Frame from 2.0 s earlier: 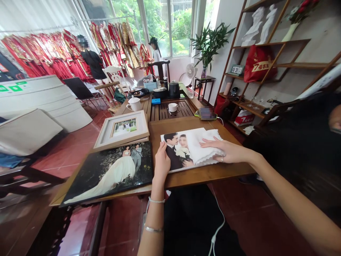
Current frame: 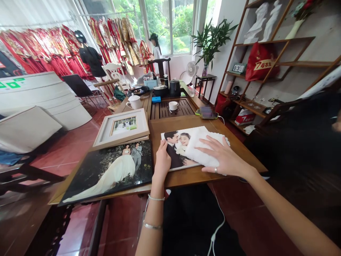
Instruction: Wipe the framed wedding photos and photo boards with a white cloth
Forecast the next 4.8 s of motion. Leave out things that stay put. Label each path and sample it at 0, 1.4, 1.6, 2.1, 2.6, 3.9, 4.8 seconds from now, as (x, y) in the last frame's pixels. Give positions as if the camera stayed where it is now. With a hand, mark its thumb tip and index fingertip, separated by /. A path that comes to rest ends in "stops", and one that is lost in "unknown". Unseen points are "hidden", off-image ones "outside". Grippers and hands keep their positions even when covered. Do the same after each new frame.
white cloth: (206, 149) (206, 141) (205, 140) (210, 148) (201, 138) (207, 154) (199, 158)
right hand: (203, 166)/(194, 149) (203, 132)/(196, 126) (197, 128)/(194, 127) (213, 140)/(215, 133) (200, 136)/(200, 127) (211, 171)/(208, 152) (205, 169)/(197, 154)

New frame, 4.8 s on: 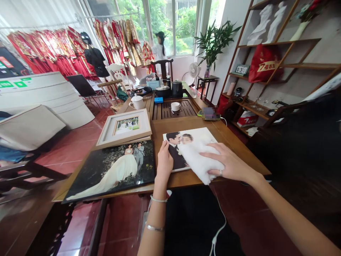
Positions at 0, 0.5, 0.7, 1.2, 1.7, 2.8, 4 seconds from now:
white cloth: (201, 159) (199, 143) (197, 151) (203, 135) (196, 157) (181, 160) (204, 155)
left hand: (167, 151)/(171, 141) (168, 149)/(171, 143) (169, 149)/(170, 141) (169, 151)/(173, 142) (169, 150)/(174, 143) (169, 138)/(172, 138) (175, 149)/(174, 141)
right hand: (207, 170)/(199, 156) (199, 157)/(195, 137) (199, 164)/(195, 148) (200, 143)/(200, 134) (200, 168)/(193, 154) (177, 179)/(171, 158) (205, 173)/(197, 153)

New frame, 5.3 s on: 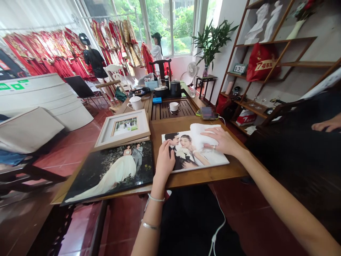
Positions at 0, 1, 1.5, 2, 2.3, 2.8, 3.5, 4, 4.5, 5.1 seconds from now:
white cloth: (205, 137) (200, 138) (203, 162) (192, 133) (188, 144) (197, 149) (188, 159) (184, 141) (176, 142) (204, 155)
left hand: (171, 150)/(172, 142) (172, 150)/(172, 142) (172, 150)/(172, 141) (171, 151)/(173, 142) (171, 151)/(172, 142) (171, 150)/(172, 141) (171, 151)/(172, 142) (167, 149)/(174, 144) (165, 140)/(163, 137) (170, 148)/(170, 142)
right hand: (203, 145)/(200, 135) (195, 149)/(195, 135) (205, 175)/(197, 159) (187, 140)/(187, 131) (186, 156)/(184, 144) (198, 161)/(193, 147) (191, 171)/(184, 156) (182, 150)/(180, 140) (174, 157)/(169, 145) (206, 166)/(201, 152)

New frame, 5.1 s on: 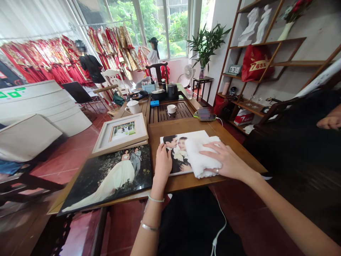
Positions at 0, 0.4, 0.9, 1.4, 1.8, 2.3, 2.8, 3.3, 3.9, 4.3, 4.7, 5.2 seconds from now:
white cloth: (203, 156) (196, 133) (208, 155) (200, 138) (199, 145) (204, 151) (198, 138) (208, 157) (195, 135) (198, 164) (198, 136) (191, 148)
right hand: (205, 168)/(200, 154) (195, 142)/(193, 132) (208, 167)/(203, 155) (199, 147)/(197, 137) (199, 155)/(196, 144) (204, 160)/(200, 148) (197, 147)/(195, 138) (207, 166)/(204, 155) (191, 144)/(190, 136) (200, 177)/(194, 163) (194, 144)/(194, 136) (190, 161)/(188, 149)

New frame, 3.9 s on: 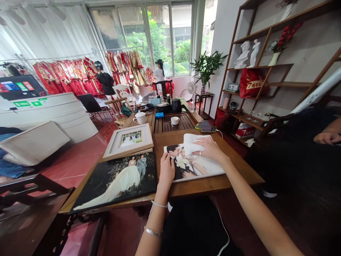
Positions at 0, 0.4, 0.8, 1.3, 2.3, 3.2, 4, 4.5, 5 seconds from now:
white cloth: (197, 145) (199, 172) (199, 146) (193, 157) (189, 153) (187, 151) (188, 152) (188, 163) (191, 154)
right hand: (193, 153)/(193, 146) (201, 184)/(196, 171) (195, 153)/(195, 146) (192, 168)/(190, 158) (186, 163)/(184, 152) (189, 158)/(183, 150) (186, 156)/(182, 145) (182, 170)/(180, 155) (186, 155)/(185, 146)

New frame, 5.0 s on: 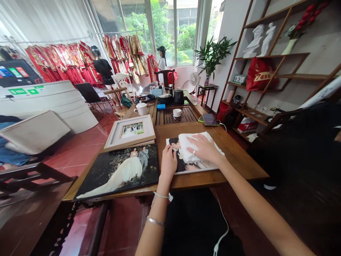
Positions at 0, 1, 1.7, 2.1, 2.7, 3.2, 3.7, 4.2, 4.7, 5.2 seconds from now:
white cloth: (194, 147) (189, 159) (201, 137) (210, 158) (199, 136) (211, 162) (198, 139) (202, 159) (196, 143) (196, 154)
right hand: (188, 148)/(187, 139) (180, 168)/(181, 151) (197, 139)/(197, 131) (208, 164)/(204, 152) (196, 138)/(195, 132) (204, 167)/(201, 155) (193, 142)/(192, 134) (198, 164)/(194, 153) (192, 147)/(191, 138) (191, 160)/(188, 148)

